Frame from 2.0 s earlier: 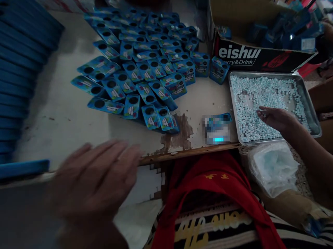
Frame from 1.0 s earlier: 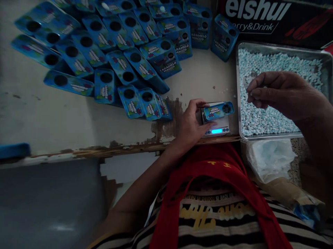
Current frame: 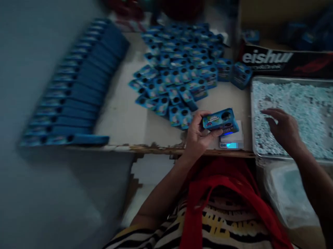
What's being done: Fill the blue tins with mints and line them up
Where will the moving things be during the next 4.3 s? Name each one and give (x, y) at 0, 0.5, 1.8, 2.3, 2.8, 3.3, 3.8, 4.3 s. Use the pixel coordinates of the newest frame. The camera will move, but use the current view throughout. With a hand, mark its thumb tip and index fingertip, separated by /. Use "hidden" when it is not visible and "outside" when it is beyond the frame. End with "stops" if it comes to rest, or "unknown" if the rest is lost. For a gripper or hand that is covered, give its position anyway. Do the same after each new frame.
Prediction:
blue mint tin: (220, 120) (78, 107) hidden (94, 131) stops
blue mint tin: (186, 118) (192, 117) (231, 128) stops
left hand: (218, 128)/(209, 116) (88, 103)/(71, 97) unknown
right hand: (256, 117)/(254, 111) (199, 113)/(191, 114) (275, 135)/(286, 127) (263, 128)/(262, 123) (271, 127)/(272, 127) (271, 123)/(274, 123) (244, 126)/(243, 128) (241, 126)/(240, 127)

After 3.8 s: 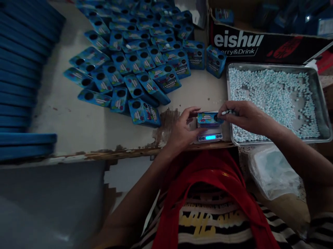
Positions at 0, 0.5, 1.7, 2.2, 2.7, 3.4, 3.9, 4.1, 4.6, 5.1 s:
blue mint tin: (210, 119) (208, 119) (212, 119) (15, 81) (38, 127) stops
blue mint tin: (143, 113) (143, 113) (143, 113) (143, 113) (143, 113) (200, 118) (204, 117) stops
left hand: (209, 127)/(199, 109) (194, 126)/(185, 108) (213, 116)/(210, 111) (8, 97)/outside (12, 116)/(10, 112) (193, 125)/(191, 113) (186, 127)/(179, 109) (164, 126)/(163, 117) (164, 128)/(162, 117) (180, 130)/(174, 114)
right hand: (220, 117)/(220, 119) (217, 117)/(217, 118) (253, 112)/(251, 112) unknown

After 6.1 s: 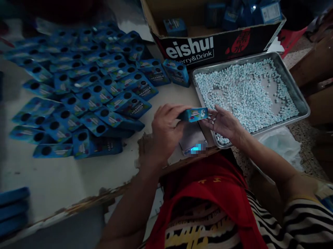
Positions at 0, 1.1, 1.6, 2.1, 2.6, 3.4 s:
blue mint tin: (194, 115) (179, 122) (179, 133) (178, 133) (178, 133) (184, 126)
left hand: (189, 117)/(191, 110) (180, 128)/(171, 118) (182, 143)/(166, 124) (143, 151)/(125, 140) (168, 146)/(146, 129) (174, 128)/(184, 117)
right hand: (213, 106)/(206, 107) (204, 111)/(200, 113) (223, 114)/(222, 105) (228, 118)/(225, 114) (224, 116)/(230, 115) (197, 116)/(195, 118)

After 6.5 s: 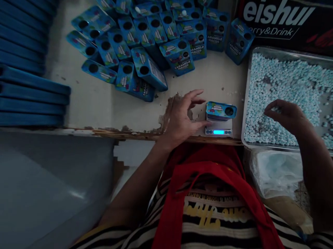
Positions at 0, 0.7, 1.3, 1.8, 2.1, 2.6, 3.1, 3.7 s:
left hand: (216, 123)/(202, 92) (195, 117)/(189, 98) (189, 117)/(183, 102) (184, 121)/(177, 102) (187, 124)/(179, 106) (201, 116)/(193, 96) (194, 115)/(187, 97) (194, 111)/(186, 93)
right hand: (262, 112)/(265, 113) (226, 116)/(223, 113) (269, 76)/(280, 85) (262, 107)/(264, 106) (250, 98)/(249, 97) (231, 114)/(227, 115) (228, 113)/(229, 112) (253, 96)/(252, 100)

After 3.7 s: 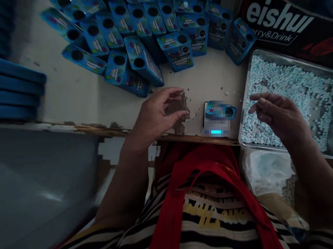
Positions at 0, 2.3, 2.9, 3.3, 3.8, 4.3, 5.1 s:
blue mint tin: (221, 111) hidden (30, 59) stops
blue mint tin: (176, 50) (214, 91) (218, 111) (218, 111) (218, 111) (218, 111) (259, 107)
right hand: (253, 99)/(251, 103) (226, 95)/(226, 96) (259, 116)/(265, 110) (242, 119)/(245, 119) (238, 109)/(230, 113) (234, 107)/(230, 108) (266, 103)/(262, 106)

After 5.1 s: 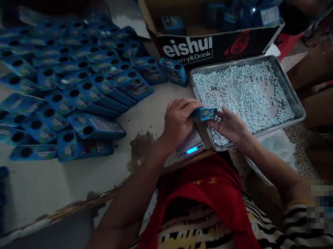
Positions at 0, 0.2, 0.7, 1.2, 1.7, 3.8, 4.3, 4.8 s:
blue mint tin: (205, 113) (186, 116) (181, 134) (180, 133) (180, 133) hidden hidden outside
blue mint tin: (95, 125) (95, 125) (95, 125) (95, 125) (95, 125) (177, 118) (185, 133) (185, 133)
left hand: (196, 110)/(204, 106) (186, 123)/(178, 113) (183, 142)/(167, 125) (157, 148)/(137, 133) (156, 152)/(142, 137) unknown
right hand: (219, 104)/(216, 108) (219, 103)/(212, 110) (225, 119)/(223, 111) (224, 116)/(227, 116) (188, 127)/(194, 121) (177, 124)/(179, 123) (224, 115)/(225, 110) (226, 118)/(227, 117)

